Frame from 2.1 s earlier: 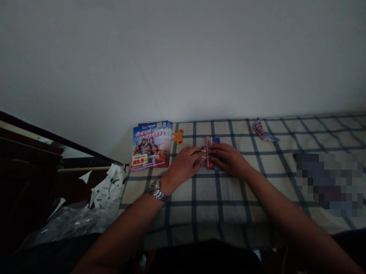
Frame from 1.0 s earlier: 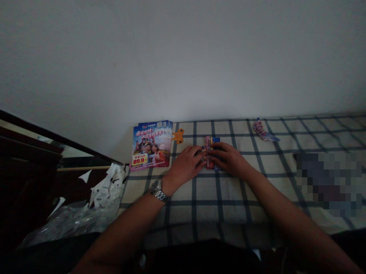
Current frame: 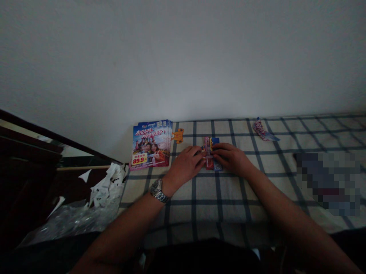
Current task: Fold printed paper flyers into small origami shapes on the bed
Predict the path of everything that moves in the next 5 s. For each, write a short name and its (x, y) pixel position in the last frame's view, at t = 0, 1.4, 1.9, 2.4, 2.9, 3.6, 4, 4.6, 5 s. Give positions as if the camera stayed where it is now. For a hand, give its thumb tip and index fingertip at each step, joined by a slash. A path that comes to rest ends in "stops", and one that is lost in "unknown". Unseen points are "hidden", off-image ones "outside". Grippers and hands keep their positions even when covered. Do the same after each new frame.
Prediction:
right hand: (215, 156)/(210, 155) (216, 158)/(209, 155) (216, 154)/(213, 152) (215, 153)/(213, 152) (215, 152)/(214, 152) (213, 145)/(214, 147) (213, 140)/(212, 142) (213, 138)/(212, 140) (215, 148)/(213, 148)

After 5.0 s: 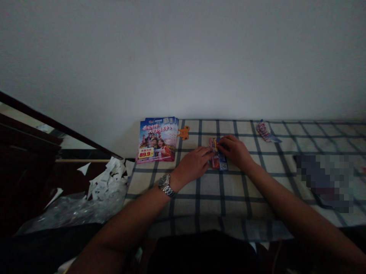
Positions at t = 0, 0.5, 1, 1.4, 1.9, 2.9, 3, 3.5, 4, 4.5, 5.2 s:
folded printed paper flyer: (217, 154) (217, 154) (216, 153) (217, 154) (216, 153) (215, 156) (214, 156) (211, 152) (212, 149) (211, 147) (216, 150)
left hand: (209, 162)/(217, 155) (208, 163)/(216, 155) (208, 162)/(216, 154) (208, 162)/(216, 155) (207, 162)/(216, 154) (213, 163)/(216, 153) (213, 163)/(216, 153) (211, 161)/(213, 148) (208, 156)/(212, 148) (205, 156)/(209, 150) (204, 150)/(209, 146)
right hand: (219, 146)/(217, 146) (219, 151)/(218, 152) (219, 153)/(219, 154) (218, 159)/(218, 156) (220, 167)/(218, 157) (219, 153)/(214, 149) (218, 153)/(213, 149) (218, 156)/(214, 149) (217, 158)/(213, 151) (220, 153)/(216, 151) (227, 148)/(225, 147)

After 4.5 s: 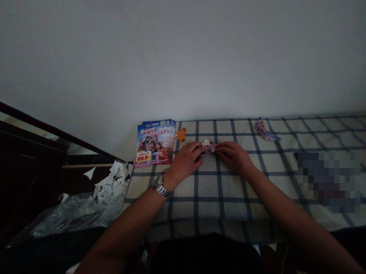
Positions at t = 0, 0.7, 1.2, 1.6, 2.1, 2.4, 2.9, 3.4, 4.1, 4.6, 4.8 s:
left hand: (203, 158)/(207, 151) (201, 152)/(205, 147) (200, 149)/(201, 141) (199, 150)/(200, 141) (199, 151)/(200, 142) (209, 161)/(214, 155) (211, 165)/(216, 160) (207, 159)/(209, 151) (207, 161)/(210, 151) (209, 164)/(212, 155) (210, 163)/(210, 153)
right hand: (218, 153)/(214, 152) (225, 149)/(222, 147) (221, 149)/(219, 142) (218, 151)/(216, 139) (217, 152)/(214, 148) (217, 152)/(214, 149) (217, 153)/(214, 148) (215, 157)/(212, 155) (216, 155)/(211, 152) stops

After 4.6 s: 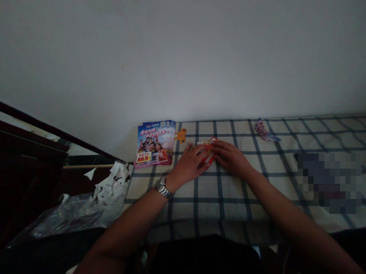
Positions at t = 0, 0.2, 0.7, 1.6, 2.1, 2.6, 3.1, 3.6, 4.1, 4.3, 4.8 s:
left hand: (208, 164)/(212, 156) (210, 164)/(210, 154) (209, 164)/(209, 150) (207, 162)/(210, 153) (206, 157)/(208, 152) (206, 155)/(207, 151) (206, 158)/(208, 155) (205, 158)/(207, 154) (207, 158)/(208, 152) (208, 160)/(208, 152) (212, 163)/(213, 157)

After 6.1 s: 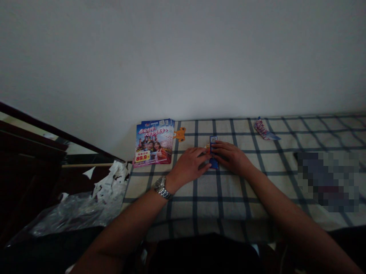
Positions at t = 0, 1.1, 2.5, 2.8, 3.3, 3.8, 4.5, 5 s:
right hand: (215, 157)/(211, 153) (216, 156)/(210, 151) (215, 156)/(209, 148) (216, 156)/(209, 149) (216, 156)/(210, 149) (216, 156)/(209, 148) (219, 151)/(217, 151) (219, 150)/(216, 150)

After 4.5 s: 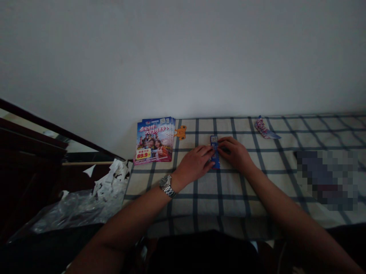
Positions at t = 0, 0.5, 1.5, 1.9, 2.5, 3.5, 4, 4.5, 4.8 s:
right hand: (219, 149)/(217, 149) (220, 148)/(217, 148) (218, 138)/(217, 139) (217, 135)/(216, 136) (219, 144)/(219, 144) (219, 151)/(217, 150) (220, 159)/(216, 152) (221, 167)/(216, 156) (221, 168)/(216, 155)

